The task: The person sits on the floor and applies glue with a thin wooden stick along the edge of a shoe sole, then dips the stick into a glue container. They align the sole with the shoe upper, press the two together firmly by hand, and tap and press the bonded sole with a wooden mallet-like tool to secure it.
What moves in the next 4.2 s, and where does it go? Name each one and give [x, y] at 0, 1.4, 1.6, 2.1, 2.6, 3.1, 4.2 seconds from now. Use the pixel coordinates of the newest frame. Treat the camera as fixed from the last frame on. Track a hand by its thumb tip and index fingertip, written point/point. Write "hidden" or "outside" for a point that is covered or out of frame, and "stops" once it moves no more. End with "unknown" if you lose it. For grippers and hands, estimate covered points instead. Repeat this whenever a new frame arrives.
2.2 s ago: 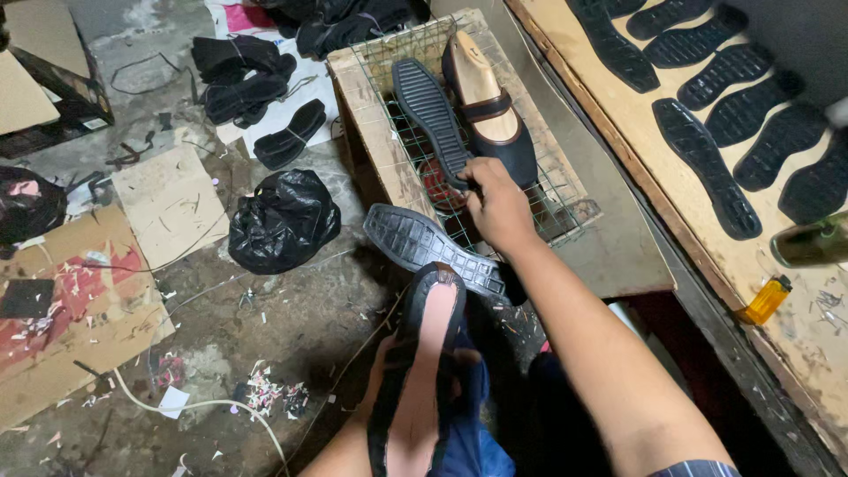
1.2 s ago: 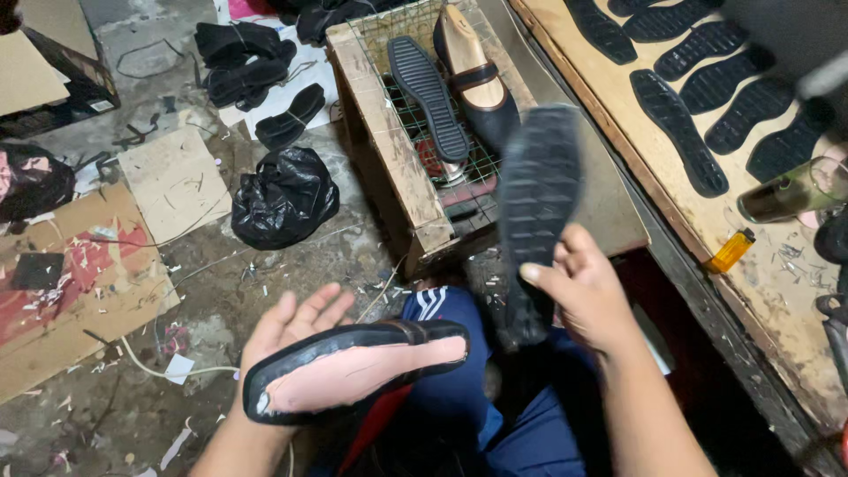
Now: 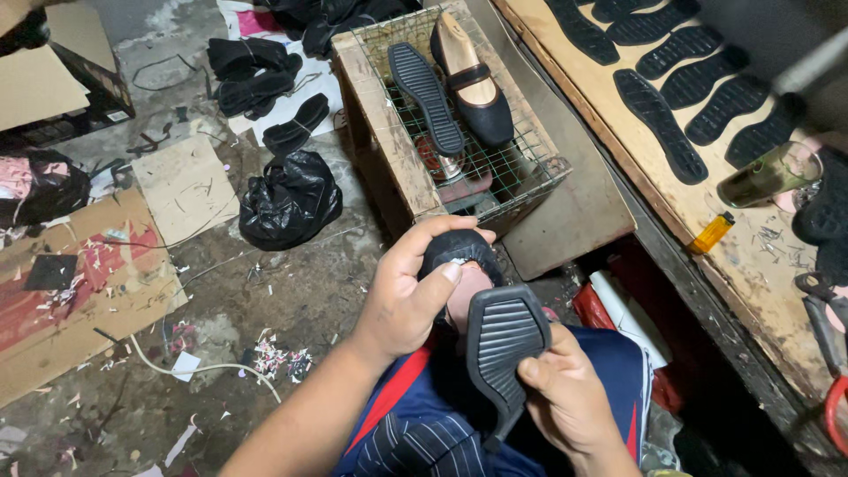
black strapped shoe upper on a last: [460, 285] [445, 271] [446, 272] [420, 286] [386, 296] [386, 287] [393, 298]
black ribbed rubber sole: [504, 355] [476, 322] [476, 323] [450, 333] [425, 342] [422, 333] [397, 267]
left hand: [454, 270]/[469, 225] [481, 300]/[479, 240] [480, 299]/[477, 240] [445, 310]/[447, 256] [414, 320]/[419, 269] [412, 303]/[415, 261] [356, 220]/[352, 217]
right hand: [527, 364]/[523, 333] [501, 336]/[494, 308] [500, 337]/[492, 309] [481, 351]/[473, 323] [455, 363]/[449, 335] [451, 350]/[449, 328] [475, 312]/[461, 302]

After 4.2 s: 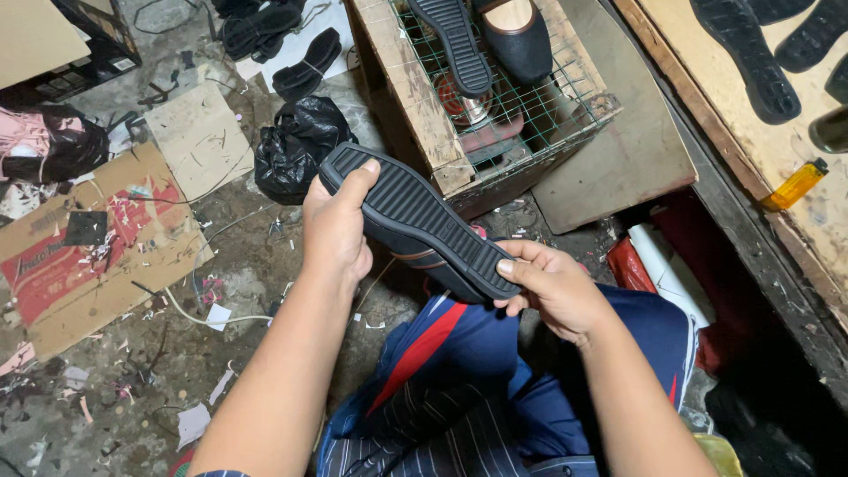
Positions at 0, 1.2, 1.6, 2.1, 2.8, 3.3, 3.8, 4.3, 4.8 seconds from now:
black strapped shoe upper on a last: [413, 252] [586, 358] [583, 350] [581, 348] [535, 345] [524, 346] [548, 329] [555, 323] [548, 317]
black ribbed rubber sole: [417, 219] [596, 392] [590, 381] [597, 378] [538, 384] [536, 379] [540, 379] [560, 368] [558, 353]
left hand: [371, 167]/[366, 164] [502, 437]/[547, 358] [530, 434]/[545, 367] [546, 422]/[521, 373] [597, 268]/[620, 287] [571, 273]/[601, 283] [569, 387]/[595, 302] [574, 378]/[583, 283] [550, 355]/[561, 280]
right hand: [503, 266]/[487, 255] [703, 408]/[709, 375] [684, 387]/[689, 356] [662, 392]/[672, 355] [615, 376]/[627, 332] [589, 374]/[598, 333] [569, 402]/[591, 352] [576, 398]/[612, 340] [556, 365]/[577, 328]

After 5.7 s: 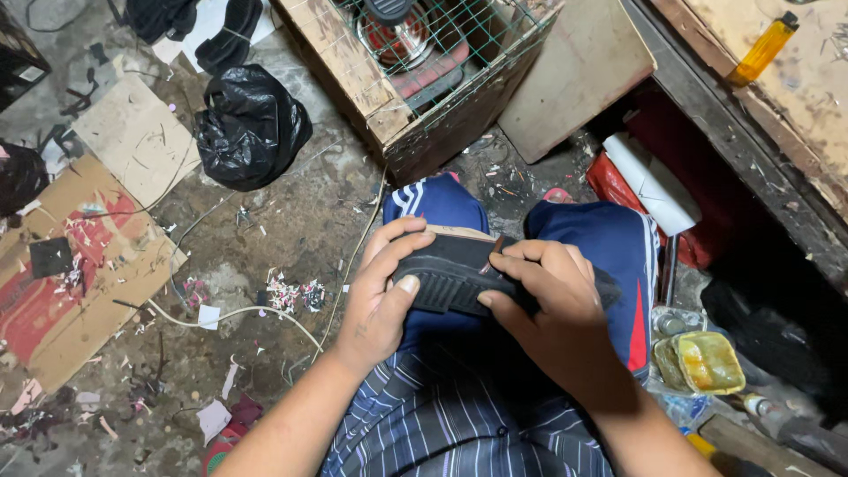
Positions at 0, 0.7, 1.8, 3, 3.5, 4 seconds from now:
black strapped shoe upper on a last: [484, 256] [497, 256] [476, 261] [486, 261] [492, 256] [527, 252]
black ribbed rubber sole: [477, 291] [491, 289] [481, 293] [488, 294] [494, 288] [518, 286]
left hand: [414, 282]/[427, 239] [415, 269]/[430, 231] [441, 282]/[438, 247] [446, 278]/[442, 247] [457, 279]/[443, 243] [479, 274]/[491, 237]
right hand: [489, 301]/[499, 260] [498, 284]/[523, 261] [470, 291]/[480, 268] [488, 291]/[498, 275] [498, 282]/[513, 247] [572, 291]/[590, 255]

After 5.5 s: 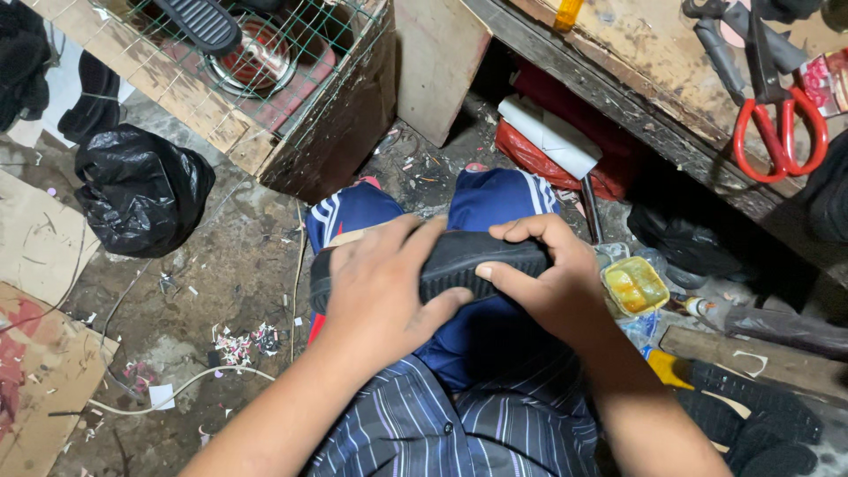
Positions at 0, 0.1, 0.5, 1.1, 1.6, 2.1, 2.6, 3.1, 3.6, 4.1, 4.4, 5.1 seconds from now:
black strapped shoe upper on a last: [444, 249] [447, 250] [449, 250] [454, 252] [406, 193] [434, 250] [426, 252] [420, 256] [420, 254] [441, 251] stops
black ribbed rubber sole: [437, 280] [440, 276] [441, 277] [444, 278] [396, 225] [409, 285] [407, 284] [404, 280] [403, 284] [413, 283] stops
left hand: [460, 298]/[436, 225] [481, 290]/[461, 222] [480, 288]/[464, 234] [482, 290]/[465, 232] [307, 228]/[312, 197] [431, 299]/[423, 250] [430, 296]/[405, 258] [422, 298]/[406, 283] [426, 276]/[409, 262] [440, 284]/[435, 240] [448, 282]/[434, 239] [444, 275]/[430, 238]
right hand: [486, 269]/[510, 236] [489, 270]/[511, 235] [513, 273]/[523, 253] [503, 277]/[530, 228] [481, 285]/[506, 210] [484, 303]/[500, 239] [464, 300]/[476, 251] [443, 289]/[449, 272] [441, 275]/[450, 251] [473, 292]/[482, 259] [470, 288]/[485, 261] [466, 281]/[500, 230]

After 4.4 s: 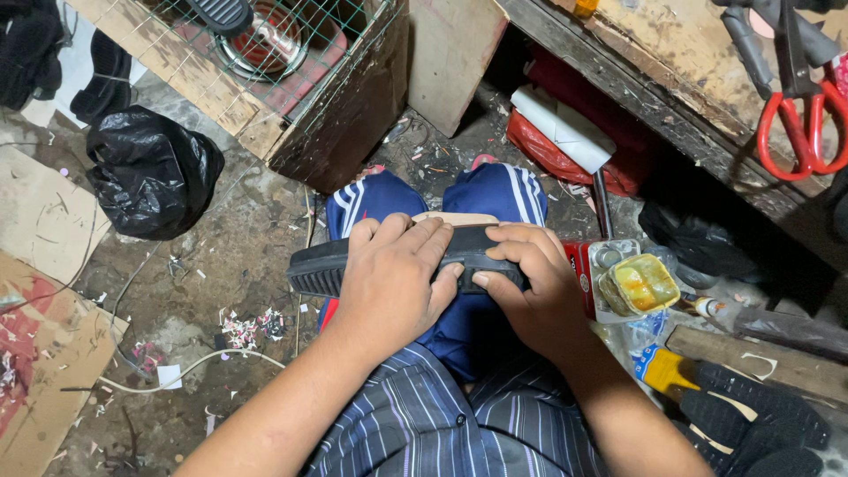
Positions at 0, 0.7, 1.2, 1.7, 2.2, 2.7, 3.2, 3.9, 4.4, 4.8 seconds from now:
black strapped shoe upper on a last: [453, 241] [453, 239] [449, 240] [427, 228] [407, 231] [406, 247] [377, 242] [385, 263] [400, 237] [453, 208]
black ribbed rubber sole: [421, 273] [421, 271] [421, 273] [409, 253] [405, 261] [409, 278] [385, 273] [390, 289] [411, 273] [472, 241]
left hand: [458, 272]/[445, 229] [455, 265]/[442, 228] [453, 270]/[440, 232] [394, 267]/[366, 204] [387, 266]/[370, 235] [391, 268]/[369, 257] [362, 273]/[348, 244] [363, 288]/[345, 279] [385, 298]/[349, 226] [479, 256]/[456, 167]
right hand: [480, 279]/[496, 253] [477, 272]/[513, 222] [478, 274]/[481, 229] [485, 266]/[488, 227] [432, 267]/[437, 237] [429, 274]/[435, 243] [401, 275]/[402, 241] [387, 283]/[390, 242] [442, 253]/[432, 218] [493, 238]/[496, 183]

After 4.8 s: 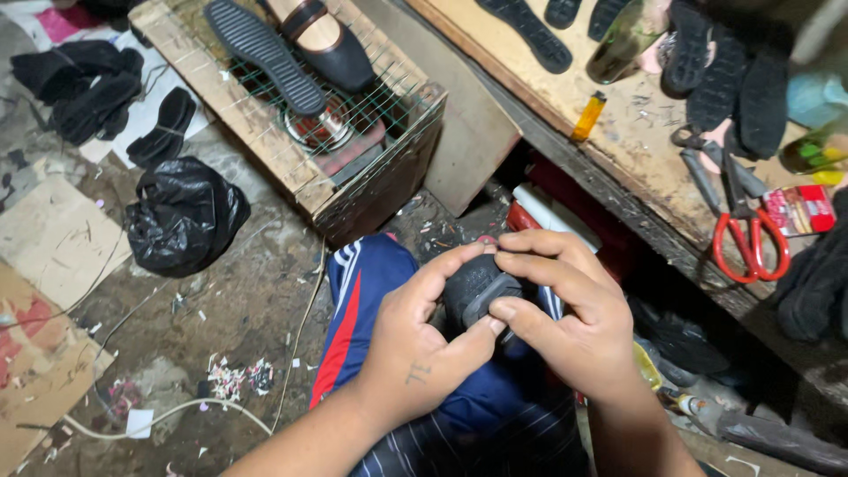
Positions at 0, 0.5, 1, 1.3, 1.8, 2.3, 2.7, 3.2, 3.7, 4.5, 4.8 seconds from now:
black strapped shoe upper on a last: [474, 281] [481, 291] [445, 304] [425, 311] [427, 323] [410, 308] [408, 314] [413, 333] [422, 304] [483, 313] [485, 327]
black ribbed rubber sole: [488, 310] [485, 322] [452, 336] [431, 346] [428, 358] [411, 341] [409, 348] [411, 359] [429, 337] [485, 342] [496, 354]
left hand: [493, 322]/[480, 250] [494, 331]/[490, 266] [445, 340]/[434, 274] [423, 336]/[420, 286] [419, 355]/[430, 305] [381, 330]/[391, 295] [386, 341]/[390, 308] [399, 363]/[391, 334] [434, 347]/[383, 278] [495, 374]/[505, 305] [504, 390]/[509, 322]
right hand: [504, 309]/[510, 266] [498, 318]/[513, 290] [464, 329]/[471, 293] [439, 339]/[452, 308] [436, 348]/[451, 340] [424, 339]/[435, 303] [422, 338]/[436, 322] [421, 365]/[433, 326] [452, 323]/[447, 287] [508, 349]/[521, 318] [522, 360]/[540, 331]

